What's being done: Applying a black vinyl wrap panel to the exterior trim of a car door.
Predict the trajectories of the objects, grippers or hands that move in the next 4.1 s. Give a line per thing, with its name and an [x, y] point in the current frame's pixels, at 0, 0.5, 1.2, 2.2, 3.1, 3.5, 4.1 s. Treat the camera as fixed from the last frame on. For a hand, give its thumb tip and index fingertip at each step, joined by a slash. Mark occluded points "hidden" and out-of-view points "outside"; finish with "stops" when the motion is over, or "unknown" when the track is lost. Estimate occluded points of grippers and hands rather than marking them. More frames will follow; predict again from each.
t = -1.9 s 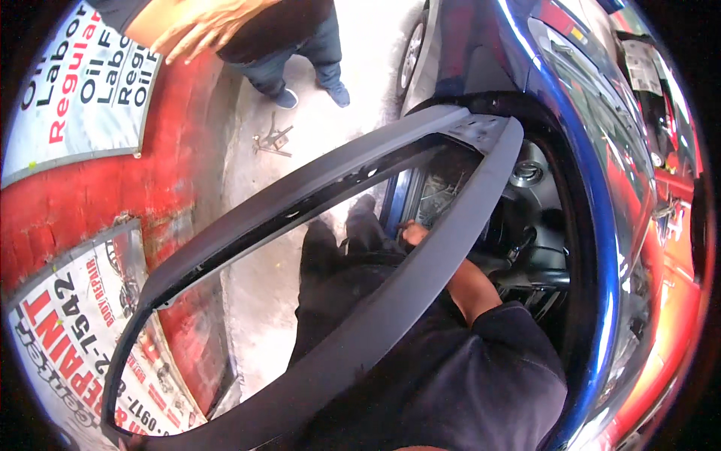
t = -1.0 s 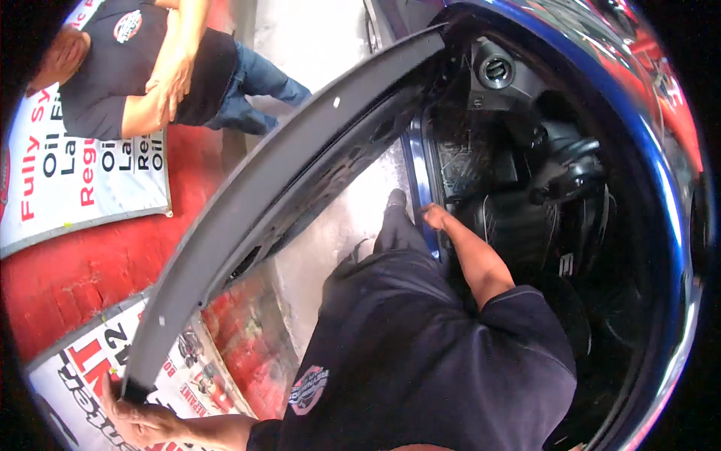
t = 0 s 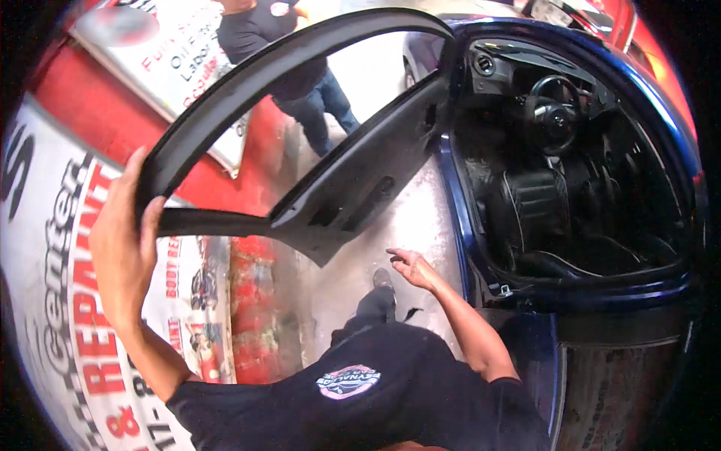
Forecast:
matte black car door: [344, 169] [385, 410] [481, 246] [504, 223] [501, 221] [505, 217] [508, 219]
left hand: [147, 203]/[136, 157] [349, 426]/[344, 404] [345, 352]/[347, 345] [338, 341]/[341, 340] [326, 334]/[329, 333] [341, 329]/[344, 328] [256, 320]/[274, 331]
right hand: [397, 266]/[391, 251] [393, 372]/[439, 310] [588, 309]/[612, 300] [617, 287]/[616, 294] stops

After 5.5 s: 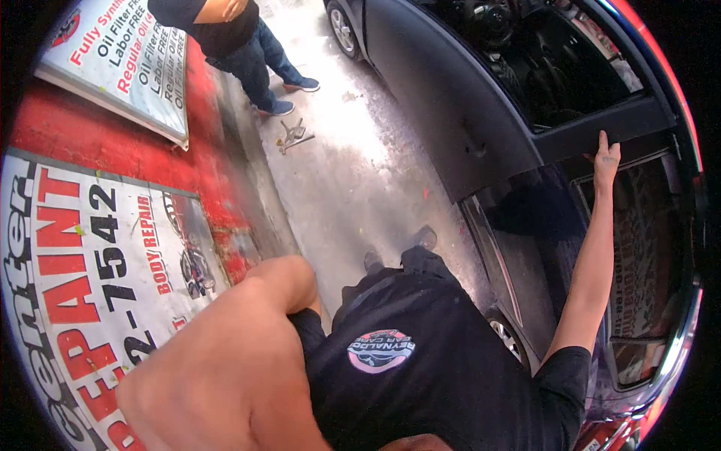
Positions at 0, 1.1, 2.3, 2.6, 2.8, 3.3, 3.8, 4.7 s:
left hand: outside/[255, 450] [524, 328]/[515, 305] [343, 245]/[345, 247] [329, 265]/[329, 266] [333, 255]/[332, 257] [345, 244]/[346, 247] [352, 258]/[355, 259] [346, 255]/[347, 256]

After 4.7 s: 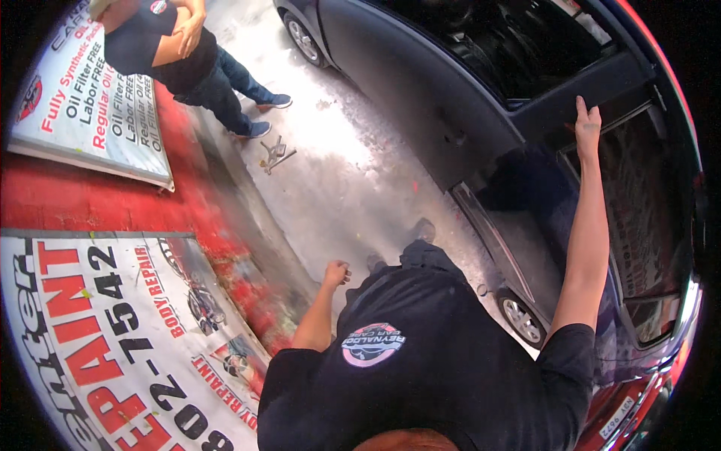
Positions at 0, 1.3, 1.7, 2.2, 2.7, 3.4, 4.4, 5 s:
matte black car door: [451, 81] [453, 79] [467, 82] [476, 86] [483, 82] [501, 82] [512, 78] [490, 74]
left hand: [347, 265]/[349, 265] [343, 265]/[345, 266] [355, 259]/[356, 260] [384, 253]/[385, 254] [377, 259]/[378, 258] [369, 262]/[370, 263] [374, 242]/[375, 243] [371, 222]/[373, 224]
right hand: [578, 98]/[578, 105] [577, 94]/[576, 107] [569, 100]/[566, 99] [557, 105]/[558, 105] [549, 107]/[549, 103] [546, 109]/[545, 105] [543, 112]/[544, 111] [548, 117]/[548, 124]

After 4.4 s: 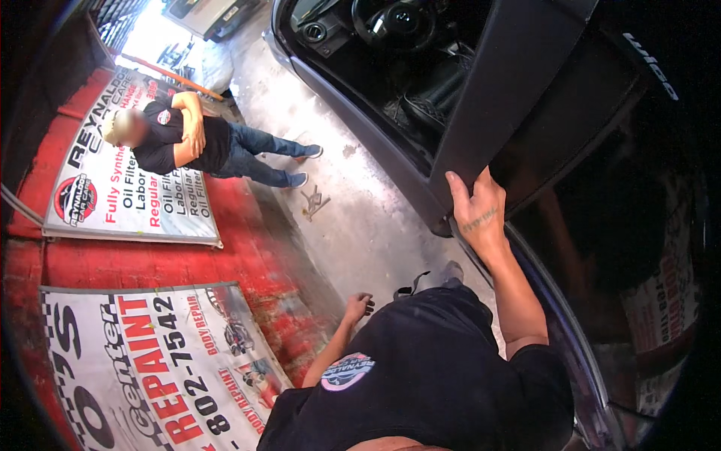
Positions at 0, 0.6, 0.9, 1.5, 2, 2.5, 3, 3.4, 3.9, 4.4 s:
matte black car door: [394, 147] [382, 145] [374, 149] [392, 132] [387, 127] [350, 100] [348, 102] [343, 110] [318, 110] [309, 99]
left hand: [368, 295]/[372, 294] [366, 276]/[371, 277] [357, 253]/[362, 254] [346, 216]/[350, 221] [337, 149]/[340, 147] [310, 72]/[305, 68] [309, 77]/[306, 71] [305, 80]/[305, 74] [296, 65]/[296, 60] [280, 23]/[285, 24]
right hand: [452, 173]/[467, 165] [466, 176]/[477, 180] [492, 169]/[496, 186] [531, 183]/[559, 191] [548, 233]/[564, 246] [571, 278]/[585, 291] [580, 304]/[586, 307] [540, 334]/[556, 330] [451, 372]/[486, 374] [478, 367]/[508, 365]

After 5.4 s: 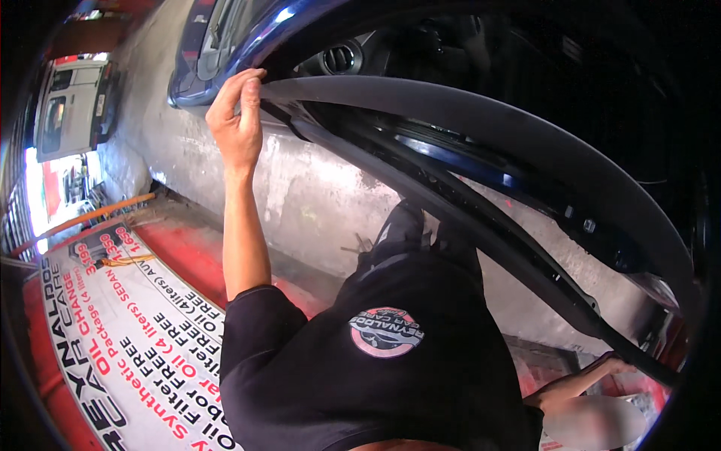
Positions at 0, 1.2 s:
matte black car door: [462, 209] [506, 190]
left hand: [257, 80]/[261, 73] [428, 257]/[427, 250]
right hand: [638, 364]/[641, 348] [660, 289]/[663, 262]

